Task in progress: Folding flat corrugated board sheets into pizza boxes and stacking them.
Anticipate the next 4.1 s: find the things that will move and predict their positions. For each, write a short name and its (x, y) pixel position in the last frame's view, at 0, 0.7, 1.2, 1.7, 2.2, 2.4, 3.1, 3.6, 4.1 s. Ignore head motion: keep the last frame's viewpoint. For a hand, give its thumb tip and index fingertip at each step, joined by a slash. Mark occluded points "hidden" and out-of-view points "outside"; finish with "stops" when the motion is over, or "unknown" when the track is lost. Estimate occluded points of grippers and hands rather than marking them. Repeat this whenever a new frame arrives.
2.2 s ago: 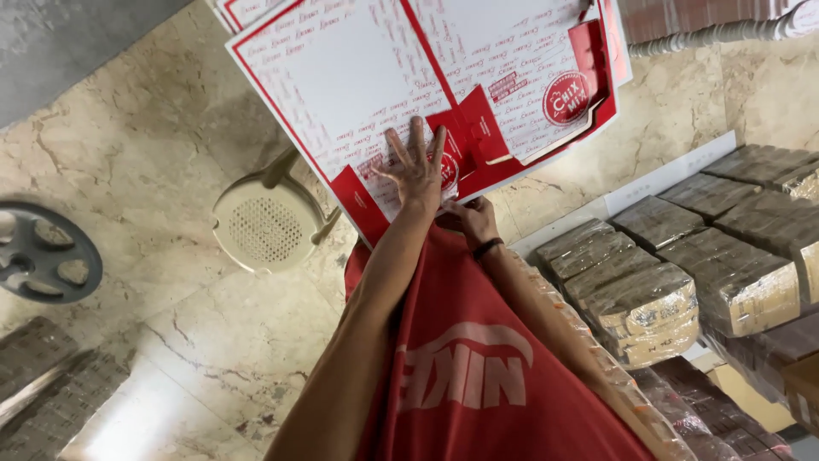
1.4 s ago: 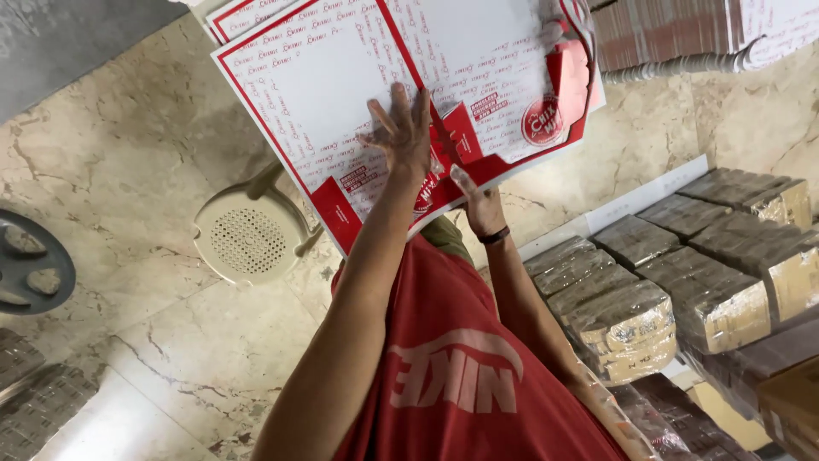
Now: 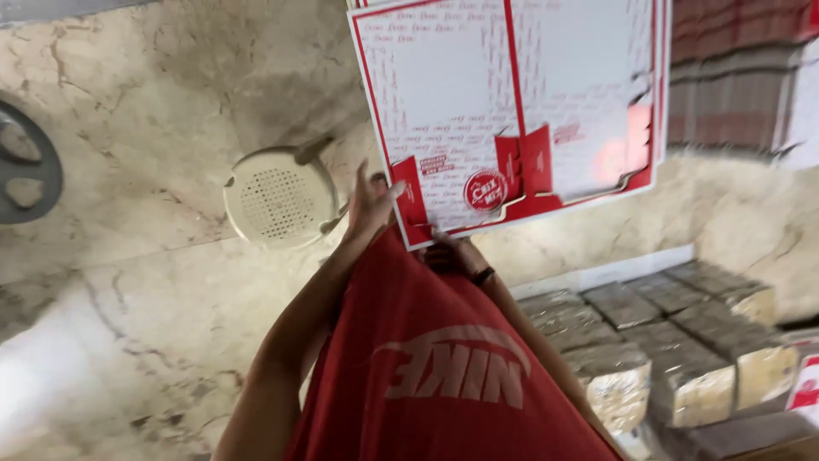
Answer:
left hand: (409, 181)/(369, 157) (414, 183)/(407, 174) (390, 152)/(403, 189) (387, 148)/(408, 172) (392, 156)/(408, 172) (400, 156)/(402, 160) (415, 164)/(403, 164) (407, 163)/(404, 163) (398, 160)/(405, 161)
right hand: (429, 231)/(429, 240) (411, 182)/(445, 200) (418, 169)/(423, 173) (428, 137)/(438, 130) (454, 175)/(459, 186) (428, 170)/(439, 185) (408, 300)/(426, 237) (390, 264)/(470, 189) (396, 205)/(399, 171)

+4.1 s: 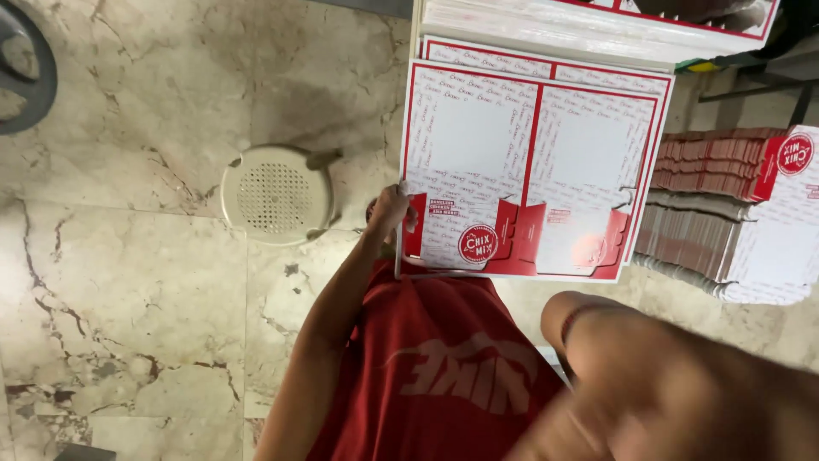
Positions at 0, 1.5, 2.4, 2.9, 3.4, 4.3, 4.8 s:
red and white die-cut double box sheets: (527, 175) (528, 174) (532, 191) (534, 200) (541, 197) (553, 181) (538, 178)
left hand: (413, 195)/(416, 198) (432, 181)/(430, 185) (408, 223)/(412, 229) (436, 225)/(442, 220) (423, 258)/(420, 264) (528, 197)/(505, 167) (507, 178)/(490, 127)
right hand: (436, 230)/(440, 204) (420, 175)/(427, 182) (480, 225)/(483, 244) (536, 261)/(534, 270) (578, 304)/(563, 314) (534, 212)/(522, 233) (531, 199)/(522, 215)

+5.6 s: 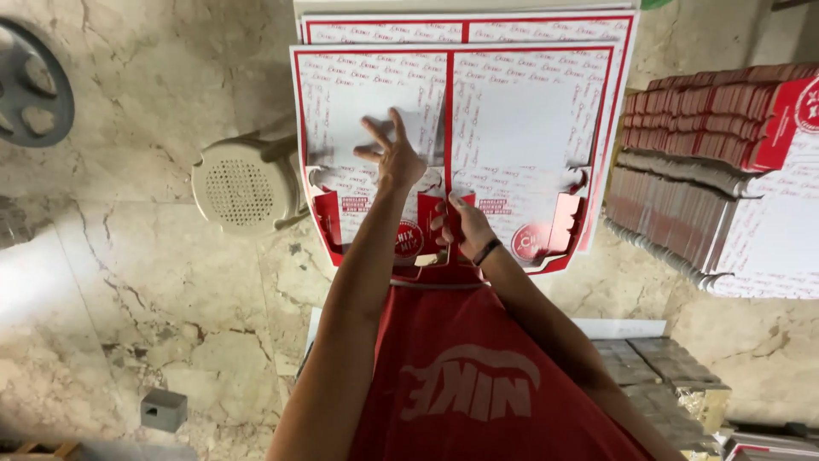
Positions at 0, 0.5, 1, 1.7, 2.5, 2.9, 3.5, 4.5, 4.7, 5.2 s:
left hand: (413, 166)/(393, 111) (425, 180)/(414, 178) (451, 190)/(450, 182) (457, 187)/(447, 185) (462, 182)/(456, 181) (470, 172)/(467, 173) (470, 172)/(466, 170) (472, 177)/(464, 185) (477, 172)/(466, 178) (455, 173)/(460, 161)
right hand: (451, 194)/(438, 209) (440, 208)/(438, 215) (455, 160)/(467, 187) (466, 177)/(475, 194) (465, 178)/(474, 190) (457, 171)/(468, 183) (450, 171)/(468, 181) (458, 172)/(473, 183) (457, 168)/(469, 180) (464, 163)/(475, 181)

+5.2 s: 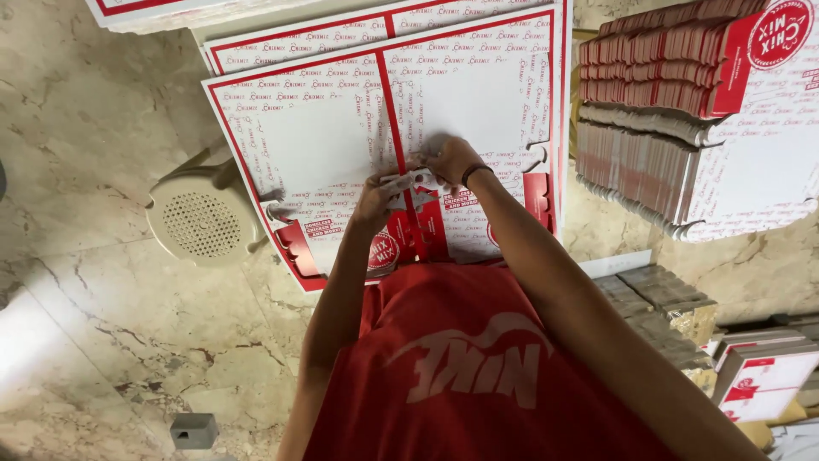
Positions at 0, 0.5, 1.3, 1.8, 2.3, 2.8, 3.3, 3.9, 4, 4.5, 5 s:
red and white die-cut double box sheets: (401, 154) (404, 161) (410, 171) (393, 244) (394, 249) (423, 283) (411, 200) (398, 159) (405, 170) stops
left hand: (412, 179)/(415, 164) (398, 186)/(394, 176) (292, 110)/(270, 76) (271, 297)/(275, 266) (354, 337)/(360, 324) (356, 321)/(373, 323) (295, 298)/(273, 279) (364, 267)/(332, 248) (441, 250)/(420, 220) (507, 212)/(524, 159) (519, 221)/(549, 189)
right hand: (420, 164)/(435, 181) (437, 178)/(453, 188) (384, 279)/(383, 272) (427, 316)/(431, 303) (535, 346)/(492, 329) (491, 361)/(498, 341) (550, 260)/(550, 245) (537, 246)/(534, 234) (538, 243)/(537, 229) (535, 229)/(541, 231) (541, 195)/(550, 193)

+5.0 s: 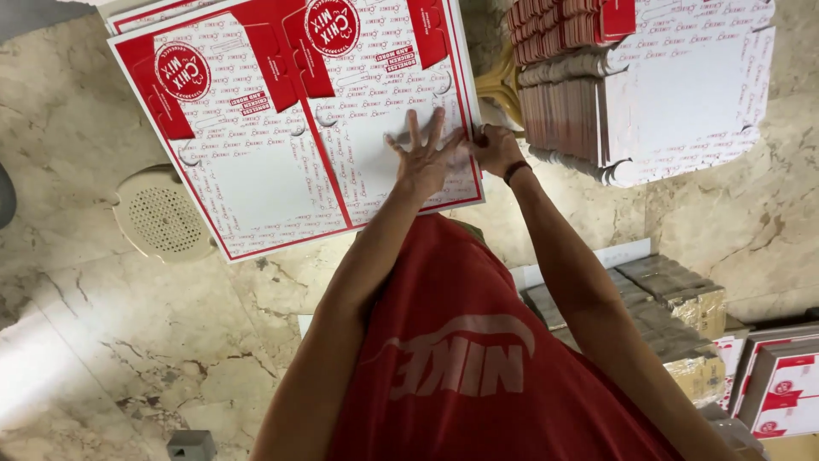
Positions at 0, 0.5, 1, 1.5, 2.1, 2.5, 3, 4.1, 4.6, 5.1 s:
left hand: (436, 170)/(461, 133) (443, 168)/(458, 132) (437, 181)/(453, 129) (443, 182)/(452, 124) (433, 179)/(457, 129) (444, 179)/(457, 130) (441, 181)/(450, 142) (349, 189)/(395, 163) (354, 194)/(394, 163) (348, 166)/(397, 173)
right hand: (462, 145)/(476, 146) (453, 151)/(467, 152) (465, 191)/(472, 196) (466, 193)/(472, 203) (463, 177)/(481, 196) (464, 172)/(476, 175) (478, 159)/(474, 193) (365, 224)/(363, 226) (353, 219)/(348, 234) (353, 209)/(348, 205)

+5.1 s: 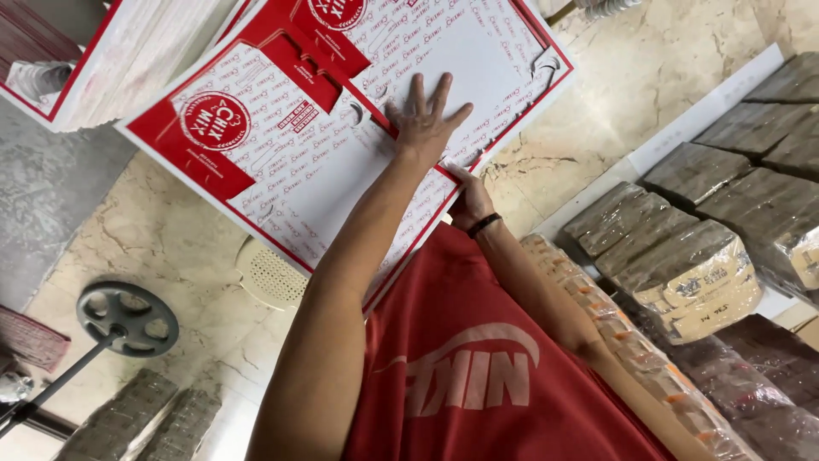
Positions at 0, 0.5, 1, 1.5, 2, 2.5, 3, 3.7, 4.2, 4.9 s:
red and white die-cut double box sheets: (358, 105) (362, 105) (367, 107) (362, 101) (385, 102) (362, 82) (314, 111) (339, 108) (367, 83) (387, 35)
red and white pizza box blank: hidden hidden hidden hidden (451, 47) (449, 52) (451, 56) (476, 62) (506, 64) outside
left hand: (420, 123)/(470, 104) (426, 128)/(469, 84) (447, 130)/(469, 86) (489, 155)/(482, 109) (541, 133)/(528, 131) (456, 199)/(448, 191) (453, 211)/(433, 196) (484, 202)/(469, 193) (513, 180)/(493, 162) (541, 151)/(529, 132)
right hand: (446, 163)/(437, 164) (443, 163)/(440, 162) (441, 180)/(445, 181) (556, 84)/(557, 84) (558, 93)/(551, 108) (522, 83)/(525, 82) (542, 90)/(545, 82) (582, 61)/(579, 72) (612, 43)/(616, 46) outside

